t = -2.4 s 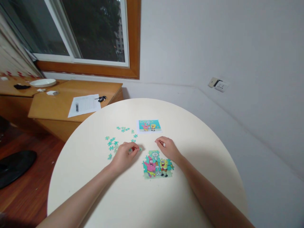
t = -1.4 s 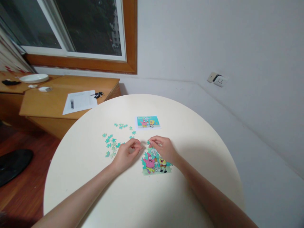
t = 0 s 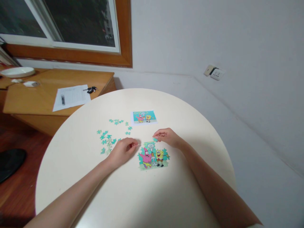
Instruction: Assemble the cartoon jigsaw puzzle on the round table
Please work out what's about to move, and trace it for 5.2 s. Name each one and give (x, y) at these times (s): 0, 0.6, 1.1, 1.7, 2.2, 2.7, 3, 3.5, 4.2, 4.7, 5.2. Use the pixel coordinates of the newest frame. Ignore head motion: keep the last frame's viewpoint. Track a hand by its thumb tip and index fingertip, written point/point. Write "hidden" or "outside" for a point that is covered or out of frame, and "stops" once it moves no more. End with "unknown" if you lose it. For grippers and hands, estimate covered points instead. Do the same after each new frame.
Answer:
turquoise jigsaw piece: (155, 140) (146, 147) (147, 145) (159, 143) (158, 147) stops
left hand: (136, 145)/(138, 148) (144, 151)/(145, 152) (140, 145)/(140, 150) (126, 133)/(123, 140) (125, 138)/(128, 129) (126, 138)/(130, 132) (127, 138)/(130, 133) (127, 138)/(130, 133) (127, 138)/(130, 133) (127, 138)/(131, 134) (131, 136)/(129, 142)
right hand: (153, 139)/(153, 139) (146, 145)/(144, 146) (146, 143)/(145, 143) (156, 142)/(156, 143) (157, 146)/(156, 147) (156, 146)/(156, 148) (156, 146)/(156, 148) (156, 146)/(156, 146) stops

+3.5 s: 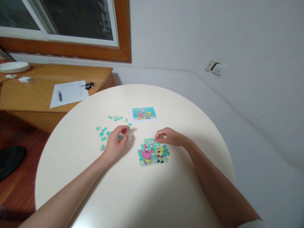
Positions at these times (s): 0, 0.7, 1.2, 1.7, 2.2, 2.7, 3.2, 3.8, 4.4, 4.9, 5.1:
left hand: (126, 135)/(129, 129) (126, 135)/(130, 130) (127, 134)/(130, 130) (130, 133)/(128, 139) (130, 134)/(129, 138) (129, 135)/(128, 138) (130, 135)/(128, 139) (130, 135)/(128, 139) (130, 135)/(129, 139) (125, 129)/(123, 136) (113, 123)/(113, 131)
right hand: (156, 143)/(156, 143) (155, 142)/(156, 143) (155, 142)/(157, 142) (156, 144)/(158, 143) (158, 145)/(159, 144) (158, 146)/(160, 144) (157, 146)/(160, 144) (158, 147)/(160, 144) (158, 148)/(160, 145) (160, 135)/(164, 133) (164, 126)/(168, 126)

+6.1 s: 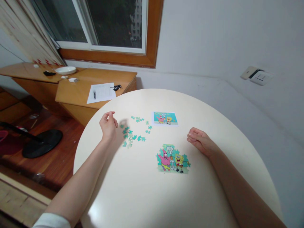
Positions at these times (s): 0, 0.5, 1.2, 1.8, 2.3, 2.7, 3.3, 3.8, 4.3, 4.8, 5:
left hand: (113, 111)/(114, 114) (114, 117)/(115, 117) (118, 118)/(119, 121) (133, 121)/(135, 122) (139, 118)/(140, 118) (140, 119)/(139, 119) (142, 121)/(140, 122) (140, 122)/(141, 122) (142, 123)/(141, 125) (132, 128)/(134, 129) (126, 125)/(126, 127)

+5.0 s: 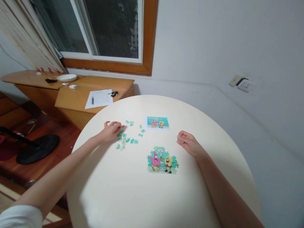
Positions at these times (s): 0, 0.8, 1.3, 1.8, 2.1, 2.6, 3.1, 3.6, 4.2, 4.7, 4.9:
partly assembled cartoon jigsaw puzzle: (162, 161) (162, 161) (162, 161) (162, 161) (162, 161) (162, 161) (162, 161) (162, 161) (162, 160) (160, 152) (160, 152)
turquoise jigsaw piece: hidden hidden hidden (160, 137) (167, 141) (165, 142) (167, 142) (168, 142) (173, 136) (168, 138) (168, 138)
left hand: (120, 129)/(121, 130) (114, 124)/(112, 126) (91, 115)/(89, 117) (162, 138)/(157, 137) (170, 143)/(164, 143) (167, 145)/(161, 140) (166, 149)/(163, 142) (157, 142)/(158, 141) (169, 170)/(175, 165) (168, 164)/(170, 156) (174, 171)/(171, 157)
right hand: (177, 137)/(180, 137) (177, 137)/(180, 137) (177, 136)/(180, 137) (177, 137)/(178, 137) (173, 139)/(171, 139) (165, 141)/(165, 143) (166, 141)/(168, 143) (167, 140)/(168, 141) (173, 134)/(173, 137) (167, 137)/(169, 137) (167, 137)/(169, 137)

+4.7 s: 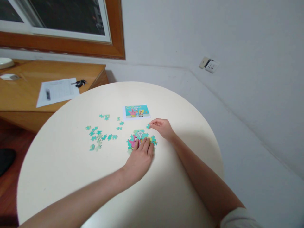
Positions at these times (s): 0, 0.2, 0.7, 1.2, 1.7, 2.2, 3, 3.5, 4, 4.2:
turquoise jigsaw piece: (149, 126) (149, 126) (150, 132) (150, 134) stops
left hand: (151, 152)/(152, 144) (157, 157)/(154, 144) (157, 158)/(153, 144) (157, 158)/(154, 144) (157, 158)/(154, 145) (157, 158)/(154, 146) (157, 158)/(153, 147) (157, 158)/(154, 146) (157, 157)/(154, 146) (156, 155)/(154, 142)
right hand: (148, 126)/(149, 125) (148, 126)/(150, 125) (150, 129)/(150, 130) (149, 131)/(152, 133) (149, 132)/(151, 133) (149, 131)/(152, 134) (149, 132)/(151, 135) (150, 132)/(151, 134) (151, 130)/(152, 128) (153, 127)/(152, 126)

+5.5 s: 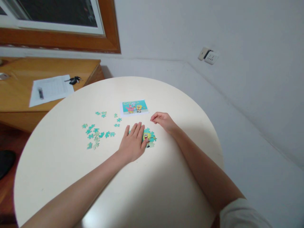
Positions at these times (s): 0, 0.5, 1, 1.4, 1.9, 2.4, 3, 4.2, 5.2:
partly assembled cartoon jigsaw puzzle: (142, 137) (146, 142) stops
left hand: (147, 138)/(144, 126) (154, 146)/(149, 129) (160, 155)/(158, 138) (159, 150)/(154, 133) (151, 140)/(146, 125) (157, 150)/(155, 127) (162, 160)/(164, 142) (159, 156)/(158, 138) (89, 122)/(91, 123)

